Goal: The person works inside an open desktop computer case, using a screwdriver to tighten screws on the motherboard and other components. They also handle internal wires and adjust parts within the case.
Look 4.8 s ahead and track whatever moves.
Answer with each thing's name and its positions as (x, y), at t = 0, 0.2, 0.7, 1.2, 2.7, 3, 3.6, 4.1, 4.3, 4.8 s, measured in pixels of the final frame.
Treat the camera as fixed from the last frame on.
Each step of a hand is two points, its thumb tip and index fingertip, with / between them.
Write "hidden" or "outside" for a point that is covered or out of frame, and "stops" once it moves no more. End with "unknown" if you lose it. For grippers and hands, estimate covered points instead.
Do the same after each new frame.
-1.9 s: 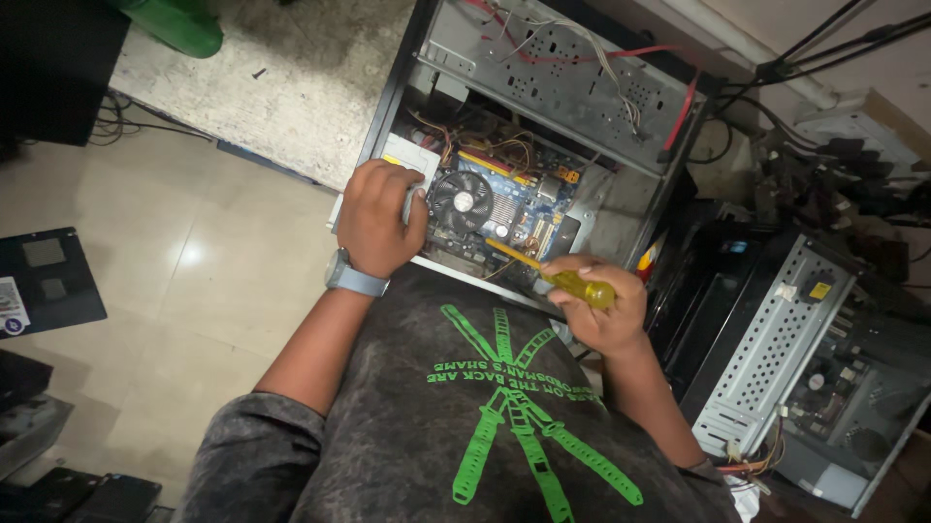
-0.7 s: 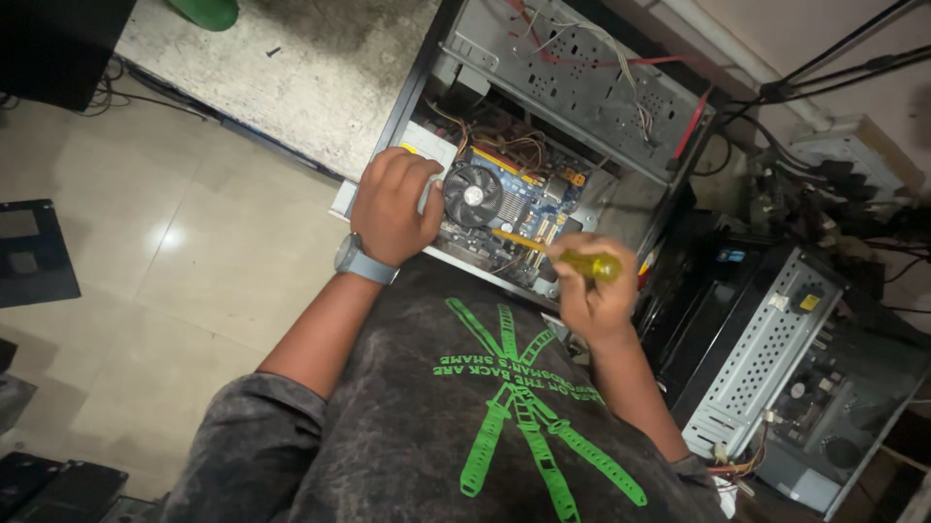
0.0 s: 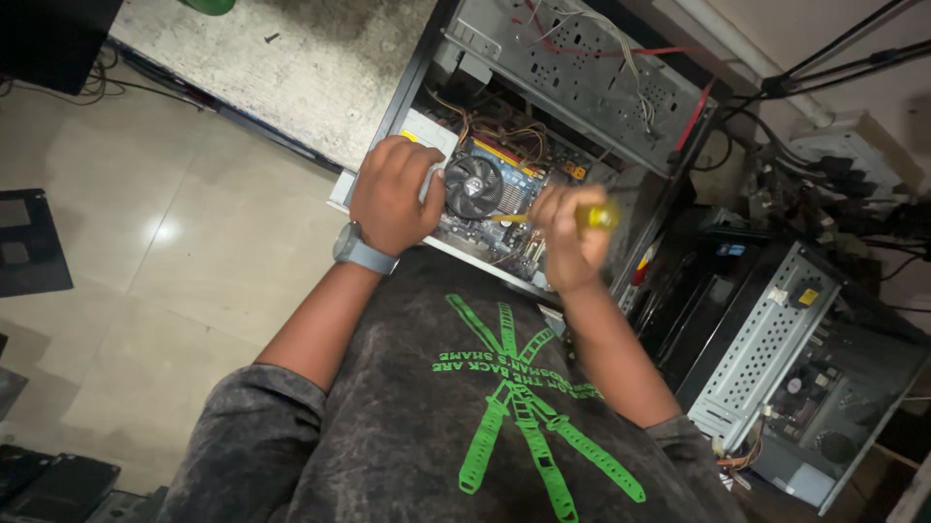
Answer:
yellow-handled screwdriver: (560, 218) (573, 199) (559, 271) (570, 269) (569, 262) (551, 254) (543, 239) (554, 232) (555, 235) (570, 232)
left hand: (437, 173)/(439, 156) (437, 173)/(438, 156) (437, 170)/(438, 154) (437, 172)/(439, 156) (432, 174)/(432, 160) (436, 182)/(436, 166) (438, 180)/(437, 166) (440, 178)/(440, 167) (442, 179)/(441, 168) (500, 228)/(504, 220)
right hand: (562, 218)/(562, 214) (581, 202)/(587, 188) (537, 269)/(560, 259) (560, 272)/(588, 264) (560, 269)/(590, 259) (538, 247)/(563, 243) (526, 229)/(545, 227) (524, 217)/(549, 234) (534, 247)/(554, 239) (541, 261)/(562, 232)

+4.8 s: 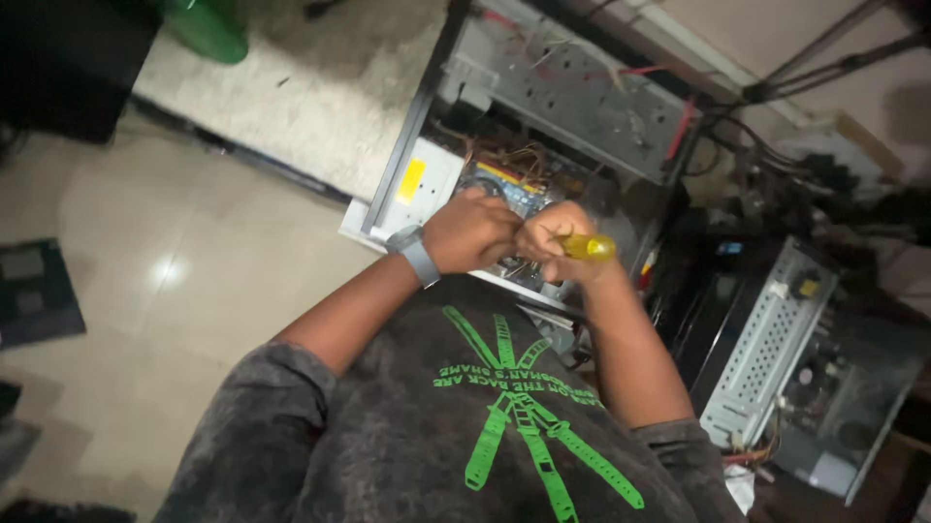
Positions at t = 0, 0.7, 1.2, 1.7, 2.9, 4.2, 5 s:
yellow-handled screwdriver: (573, 245) (573, 246) (562, 240) (581, 238) (557, 247) (547, 238) (565, 240)
left hand: (507, 249)/(510, 241) (537, 245)/(532, 234) (535, 245)/(543, 237) (536, 242)/(540, 232) (528, 246)/(535, 232) (469, 206)/(481, 174) (475, 206)/(485, 183)
right hand: (549, 274)/(566, 247) (638, 244)/(618, 244) (615, 255)/(603, 274) (594, 220)/(587, 229) (609, 234)/(595, 264) (578, 233)/(579, 267) (626, 226)/(611, 242)

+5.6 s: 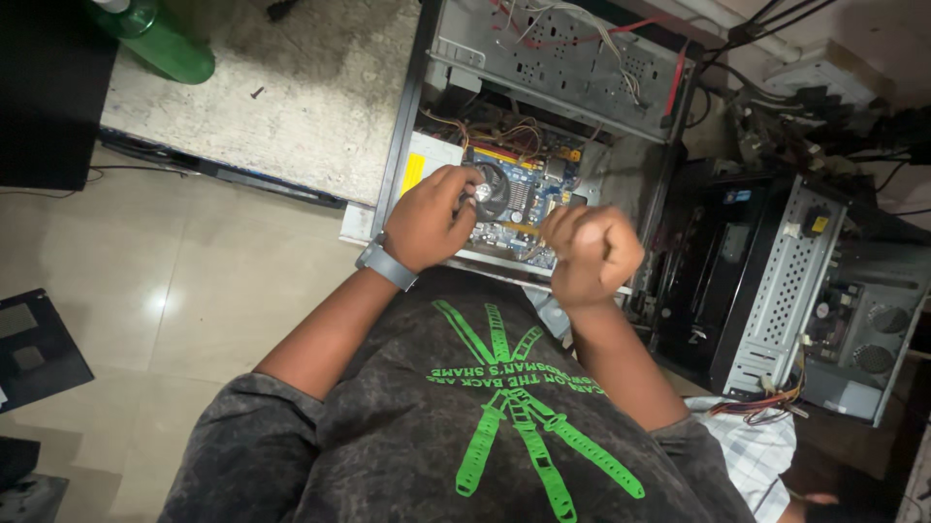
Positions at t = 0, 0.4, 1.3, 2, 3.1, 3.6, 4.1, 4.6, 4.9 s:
yellow-handled screwdriver: (547, 232) (561, 235) (601, 260) (597, 258) (594, 253) (552, 237) (551, 237) (548, 236) (542, 236)
left hand: (472, 204)/(478, 178) (473, 204)/(479, 179) (473, 207)/(482, 182) (474, 206)/(482, 183) (477, 205)/(484, 183) (520, 238)/(536, 233) stops
right hand: (595, 224)/(584, 239) (580, 213)/(575, 218) (688, 278)/(651, 283) (677, 279)/(641, 280) (663, 260)/(635, 266) (606, 233)/(592, 240) (606, 229)/(590, 244) (602, 223)/(586, 239) (600, 225)/(581, 249)

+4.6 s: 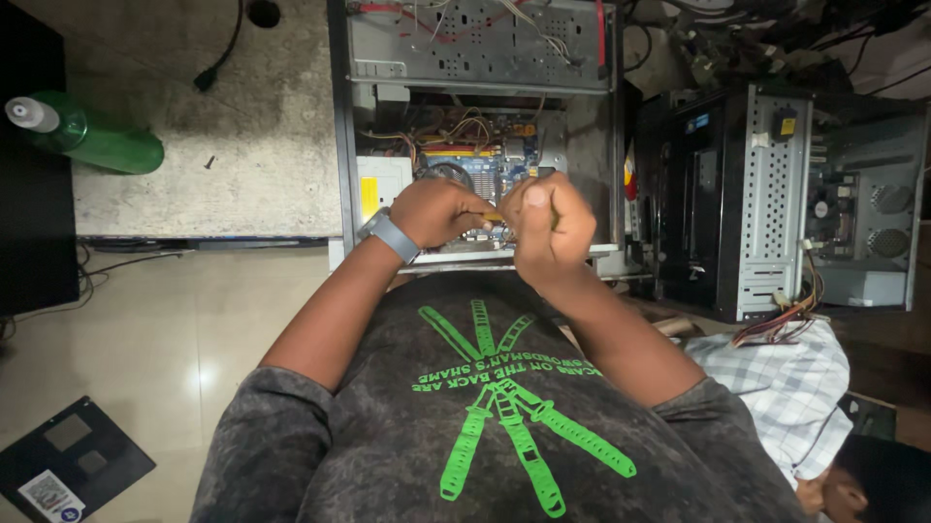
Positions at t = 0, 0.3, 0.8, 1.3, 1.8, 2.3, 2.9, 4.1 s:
yellow-handled screwdriver: (500, 218) (495, 219) (527, 227) stops
right hand: (532, 192)/(526, 211) (530, 195)/(525, 222) (510, 255)/(536, 246) (512, 205)/(501, 230) (525, 230)/(506, 220) (526, 235)/(517, 224) (516, 228)/(511, 238) (532, 262)/(548, 245)

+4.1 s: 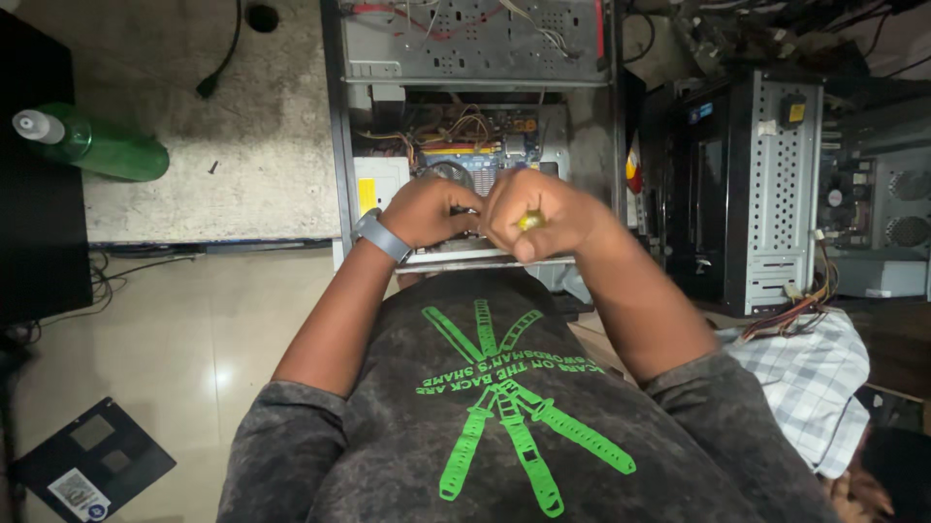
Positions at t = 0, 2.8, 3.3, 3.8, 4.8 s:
yellow-handled screwdriver: (524, 221) hidden hidden (398, 102) hidden
left hand: (479, 227)/(484, 213) (402, 163)/(398, 162) unknown
right hand: (526, 257)/(545, 240) (792, 373)/outside outside (836, 385)/(793, 369) (548, 167)/(517, 181)

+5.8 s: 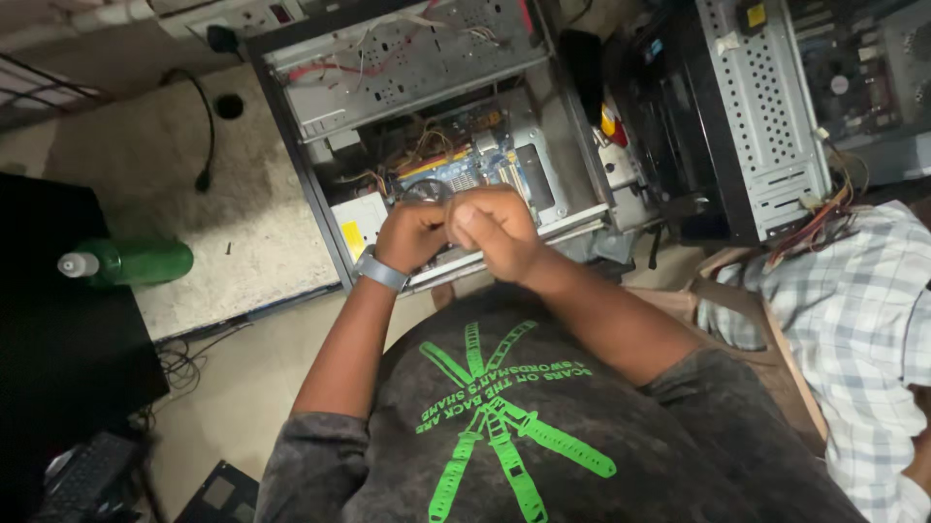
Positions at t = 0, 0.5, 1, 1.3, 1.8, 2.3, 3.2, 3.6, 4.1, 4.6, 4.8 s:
yellow-handled screwdriver: hidden hidden hidden hidden (471, 255) (468, 231) (474, 260) hidden hidden hidden hidden
right hand: (461, 210)/(471, 243) (441, 202)/(467, 233) (452, 239)/(488, 248) (446, 214)/(479, 242) (462, 234)/(489, 262) (490, 210)/(458, 239) (456, 267)/(475, 275) (459, 215)/(460, 238) (459, 226)/(481, 245) (462, 232)/(468, 254) (474, 210)/(504, 225)

